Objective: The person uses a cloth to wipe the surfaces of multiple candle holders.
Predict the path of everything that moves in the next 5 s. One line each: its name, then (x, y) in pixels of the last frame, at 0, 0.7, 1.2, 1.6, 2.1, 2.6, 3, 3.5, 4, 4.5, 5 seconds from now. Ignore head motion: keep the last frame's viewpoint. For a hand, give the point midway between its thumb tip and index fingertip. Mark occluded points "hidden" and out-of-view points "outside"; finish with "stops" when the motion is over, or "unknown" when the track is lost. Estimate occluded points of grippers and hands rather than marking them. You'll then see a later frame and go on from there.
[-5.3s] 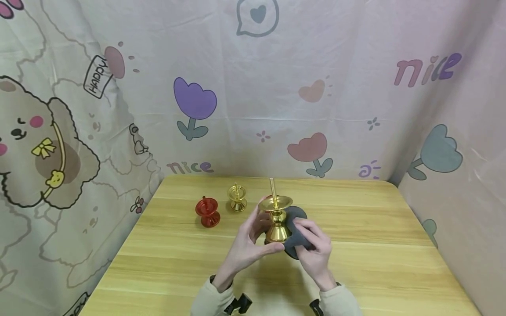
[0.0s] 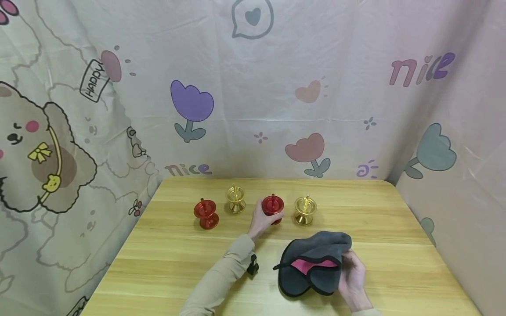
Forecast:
red candle holder: (273, 209) (271, 210) (275, 218) (278, 220) (273, 220) (271, 224) (271, 226) (271, 226) stops
left hand: (271, 207) (269, 207) (277, 215) (280, 216) (278, 220) (278, 224) (278, 225) (276, 224) (276, 227) stops

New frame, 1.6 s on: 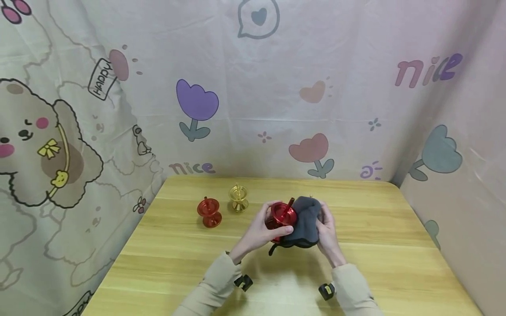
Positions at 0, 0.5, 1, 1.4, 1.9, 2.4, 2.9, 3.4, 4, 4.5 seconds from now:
red candle holder: (281, 219) (276, 220) (274, 224) (274, 225) stops
gray and pink cloth: hidden (293, 227) (289, 226) (289, 225) (290, 226) (291, 226) (288, 229) (289, 231) (291, 235) (283, 231)
left hand: (283, 216) (281, 219) (281, 223) (281, 224) (279, 223) (279, 226) (279, 226) (278, 229) (274, 225) (274, 221)

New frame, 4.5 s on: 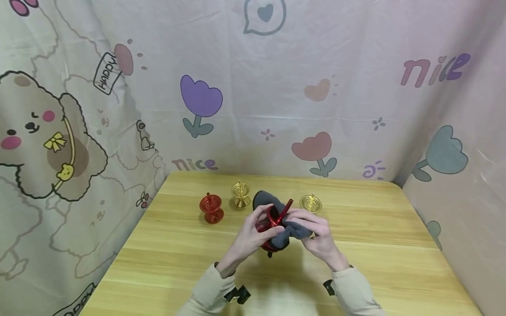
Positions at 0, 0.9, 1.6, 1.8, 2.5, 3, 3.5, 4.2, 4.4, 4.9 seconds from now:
red candle holder: (274, 225) (282, 222) (280, 227) (282, 226) stops
gray and pink cloth: (286, 228) (296, 222) stops
left hand: (277, 218) (276, 229) (274, 227) stops
right hand: (286, 227) (297, 216) (293, 220) (294, 218) stops

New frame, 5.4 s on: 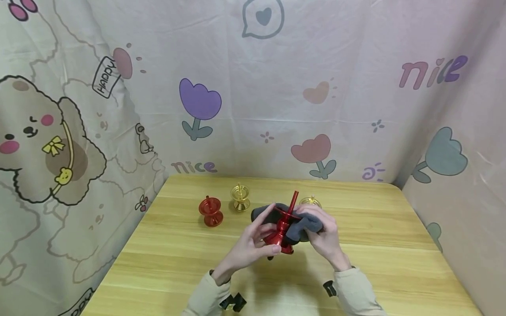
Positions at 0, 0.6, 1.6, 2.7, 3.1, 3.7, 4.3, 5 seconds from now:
red candle holder: (283, 226) (285, 226) (278, 218) (281, 219) (279, 217) (276, 216) (275, 217) (279, 218)

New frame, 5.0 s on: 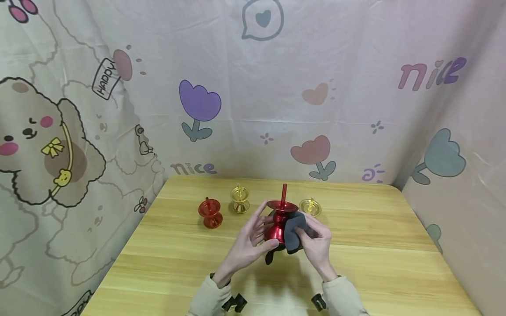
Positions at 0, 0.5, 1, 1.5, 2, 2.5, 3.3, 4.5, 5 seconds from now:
red candle holder: (279, 219) (276, 220) (276, 221) (278, 219) (276, 220) (275, 221) (276, 222) (275, 221) (269, 214)
right hand: (290, 225) (287, 224) (286, 224) (287, 222) (286, 223) (285, 226) (285, 225) (285, 225) (281, 234)

